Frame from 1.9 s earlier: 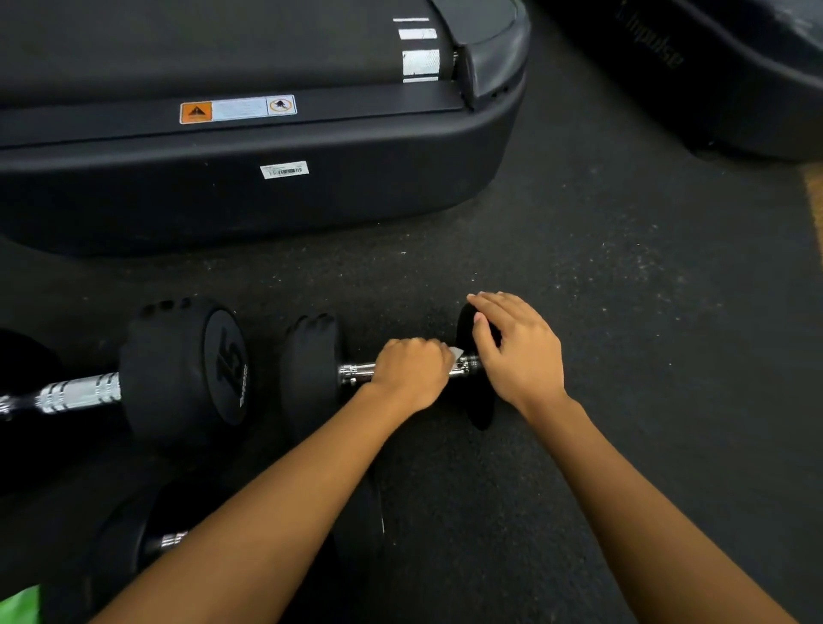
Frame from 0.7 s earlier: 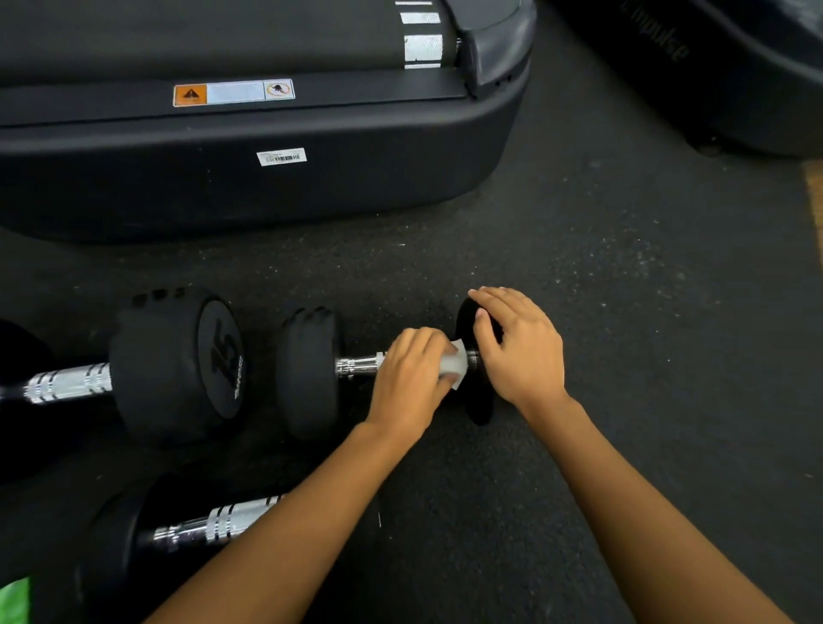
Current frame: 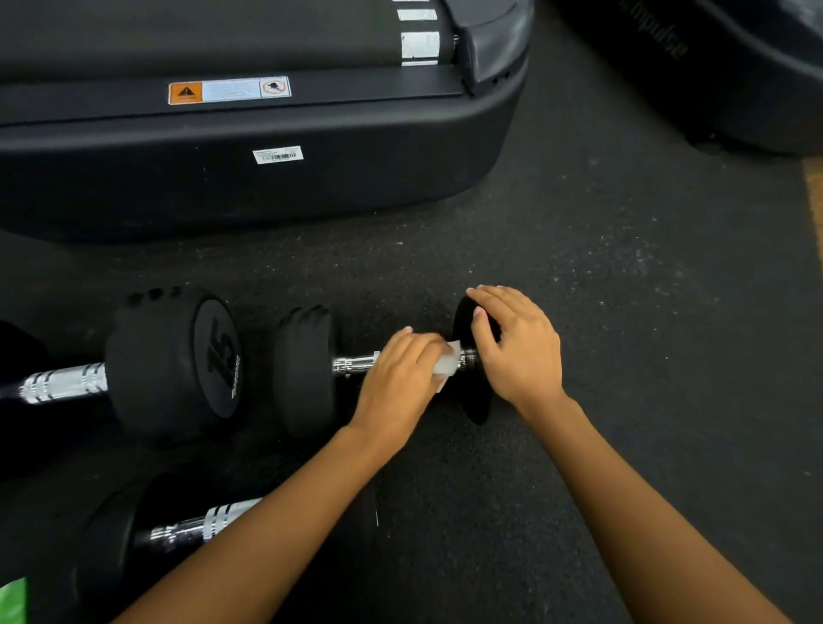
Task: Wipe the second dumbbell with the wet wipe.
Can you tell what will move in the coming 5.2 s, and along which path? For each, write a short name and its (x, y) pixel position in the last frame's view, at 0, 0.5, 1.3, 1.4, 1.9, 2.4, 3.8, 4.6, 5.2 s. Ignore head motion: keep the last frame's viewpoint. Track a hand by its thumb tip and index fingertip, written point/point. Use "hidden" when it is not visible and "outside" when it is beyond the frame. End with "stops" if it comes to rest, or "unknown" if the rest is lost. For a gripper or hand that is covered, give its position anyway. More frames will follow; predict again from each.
white wet wipe: (446, 362) (452, 358) (463, 349) (456, 353) (455, 350) (455, 362) (456, 352) stops
left hand: (432, 384)/(440, 352) (448, 342)/(445, 337) (462, 338)/(455, 356) (450, 333)/(445, 348) (450, 335)/(441, 351) (462, 361)/(454, 334) (458, 338)/(449, 342) (451, 328)/(442, 352) (449, 333)/(446, 342)

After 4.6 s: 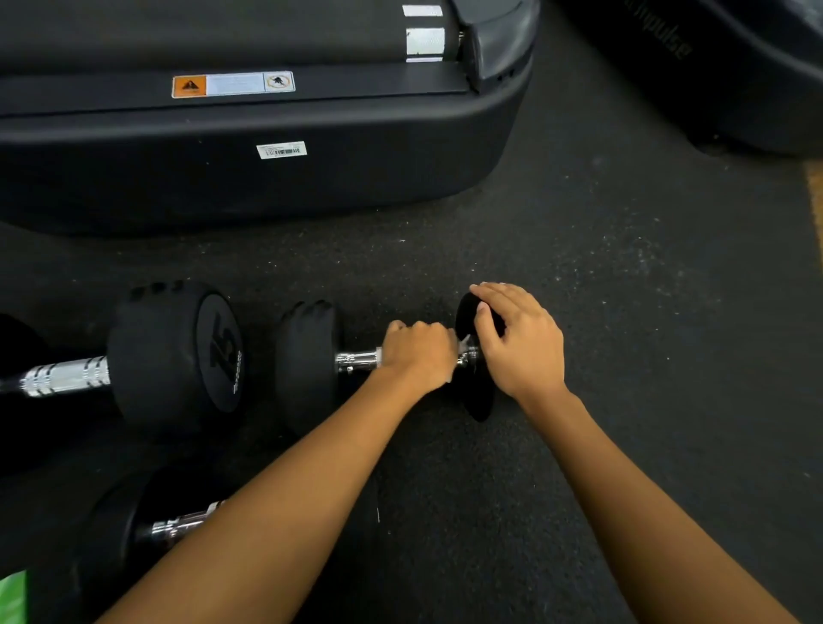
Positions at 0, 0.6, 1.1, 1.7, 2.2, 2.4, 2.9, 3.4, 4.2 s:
white wet wipe: (462, 347) (462, 351) (454, 350) (459, 359) (450, 360) (450, 348) (460, 345) (468, 349) (467, 365)
left hand: (455, 326)/(445, 350) (453, 332)/(449, 341) (447, 332)/(440, 340) (455, 371)/(454, 347) (451, 369)/(450, 344) (447, 330)/(437, 339) (453, 327)/(443, 348) (466, 337)/(460, 345) (452, 377)/(465, 353)

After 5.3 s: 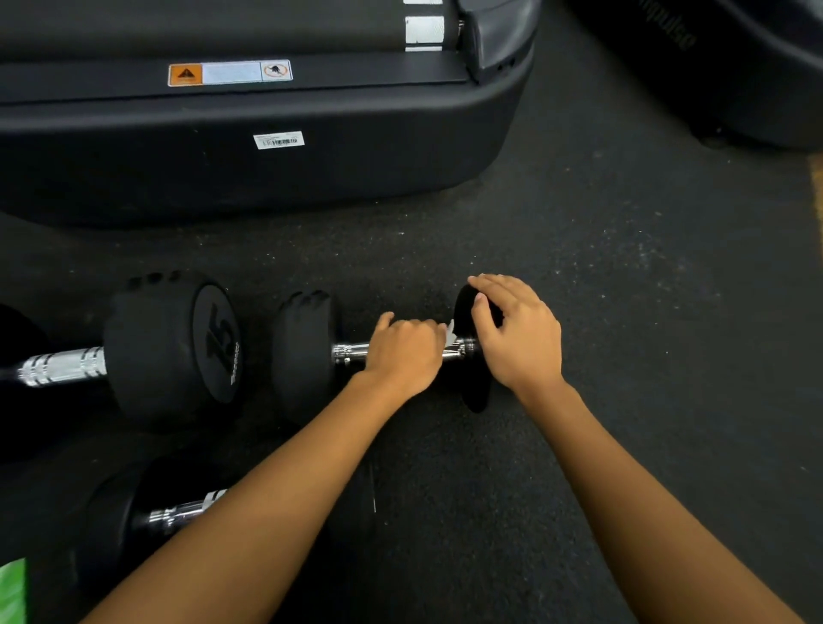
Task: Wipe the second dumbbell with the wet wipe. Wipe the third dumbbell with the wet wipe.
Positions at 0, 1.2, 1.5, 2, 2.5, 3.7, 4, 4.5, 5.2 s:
white wet wipe: (449, 335) (203, 491) (150, 514) (183, 510) (175, 528) (190, 517) (181, 517) (191, 513) (186, 521)
left hand: (442, 320)/(433, 336) (212, 487)/(215, 456) (165, 532)/(129, 483) (84, 516)/(105, 489) (118, 490)/(146, 455) (111, 485)/(143, 454) stops
right hand: (481, 294)/(471, 276) (223, 441)/(227, 479) (167, 494)/(164, 467) (200, 498)/(183, 465) (180, 515)/(176, 491) (173, 508)/(171, 480) (188, 534)/(177, 511) (174, 495)/(199, 488) (172, 517)/(168, 483)

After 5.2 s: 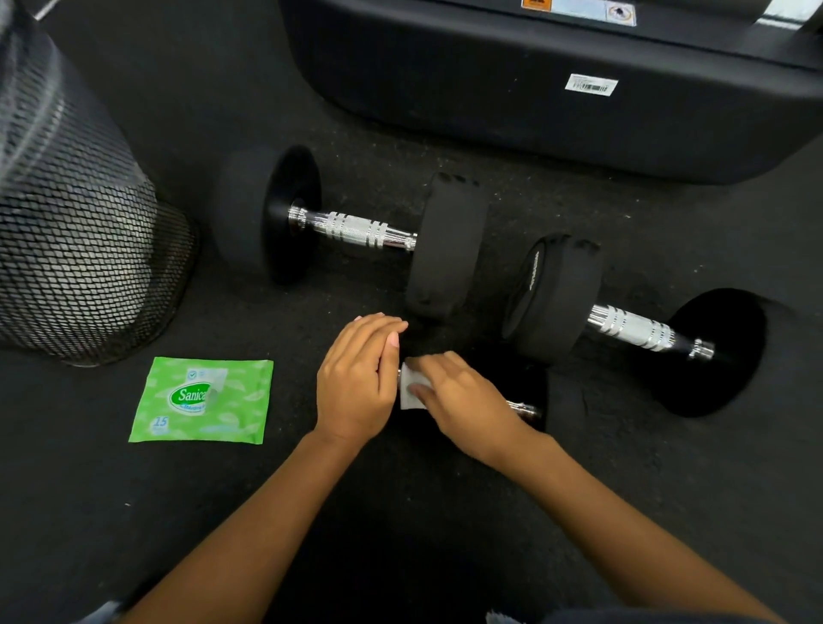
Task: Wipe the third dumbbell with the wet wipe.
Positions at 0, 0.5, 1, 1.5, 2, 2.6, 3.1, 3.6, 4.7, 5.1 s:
white wet wipe: (414, 387) (409, 383) (406, 382) (410, 386) (436, 390) (435, 392) (430, 390) (422, 387) (423, 389) (407, 383)
right hand: (410, 379)/(404, 352) (412, 402)/(409, 374) (404, 400)/(406, 375) (405, 380)/(401, 346) (436, 414)/(440, 383) (428, 383)/(426, 352) (426, 381)/(424, 352) (415, 376)/(412, 364) (432, 419)/(428, 376) (401, 374)/(404, 366)

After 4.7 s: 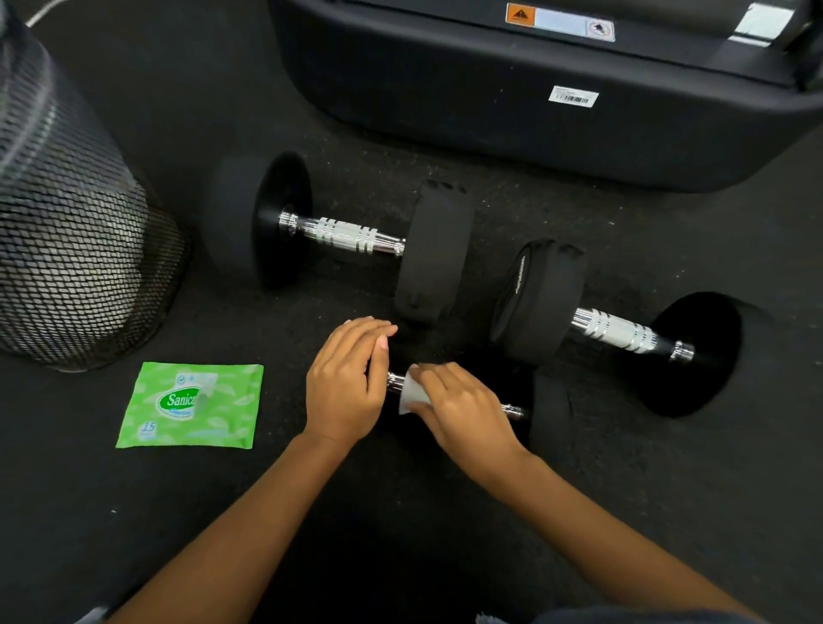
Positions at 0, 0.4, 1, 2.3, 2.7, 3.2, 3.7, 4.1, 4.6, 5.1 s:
white wet wipe: (413, 392) (397, 386) (402, 387) (427, 391) (412, 389) (414, 390) (420, 389) (411, 389) (402, 385) (396, 384)
right hand: (421, 422)/(418, 380) (390, 377)/(393, 370) (407, 406)/(397, 367) (425, 409)/(424, 370) (413, 405)/(406, 367) (406, 393)/(400, 356) (421, 410)/(416, 374) (413, 416)/(414, 388) (397, 386)/(394, 361) (399, 400)/(396, 380)

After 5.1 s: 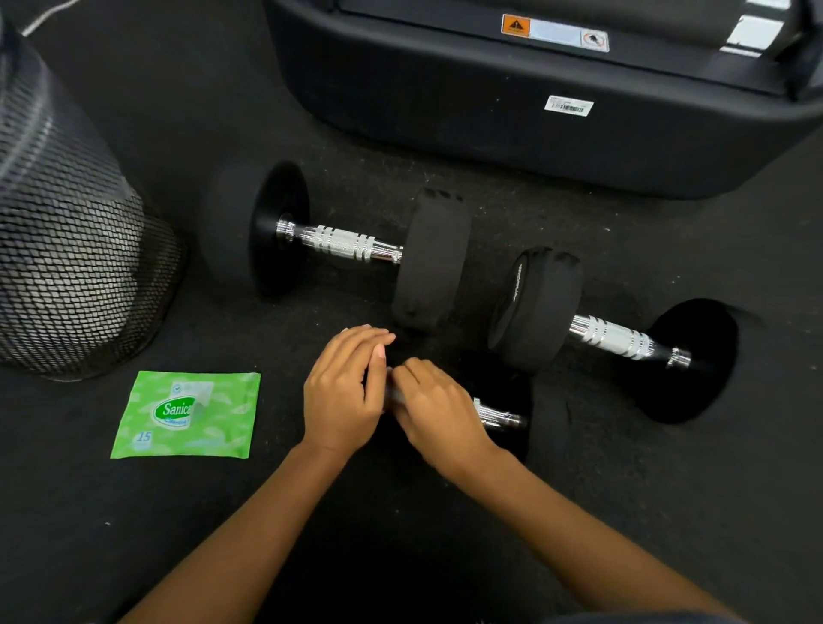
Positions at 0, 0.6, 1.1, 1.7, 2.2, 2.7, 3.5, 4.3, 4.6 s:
white wet wipe: (393, 392) (408, 396) (414, 399) (432, 403) (450, 411) (458, 413) (502, 424) (510, 422) (489, 408)
left hand: (375, 345)/(388, 333) (374, 345)/(387, 334) (374, 346)/(387, 334) (377, 344)/(389, 333) (430, 378)/(435, 362) (450, 409)/(445, 384) (497, 418)/(491, 397) (503, 411)/(498, 403) (483, 393)/(469, 397)
right hand: (397, 408)/(393, 388) (415, 423)/(408, 390) (420, 424)/(411, 378) (439, 425)/(432, 390) (513, 426)/(508, 398) (552, 418)/(545, 382) (544, 413)/(540, 378) (541, 416)/(531, 382) (537, 414)/(528, 382)

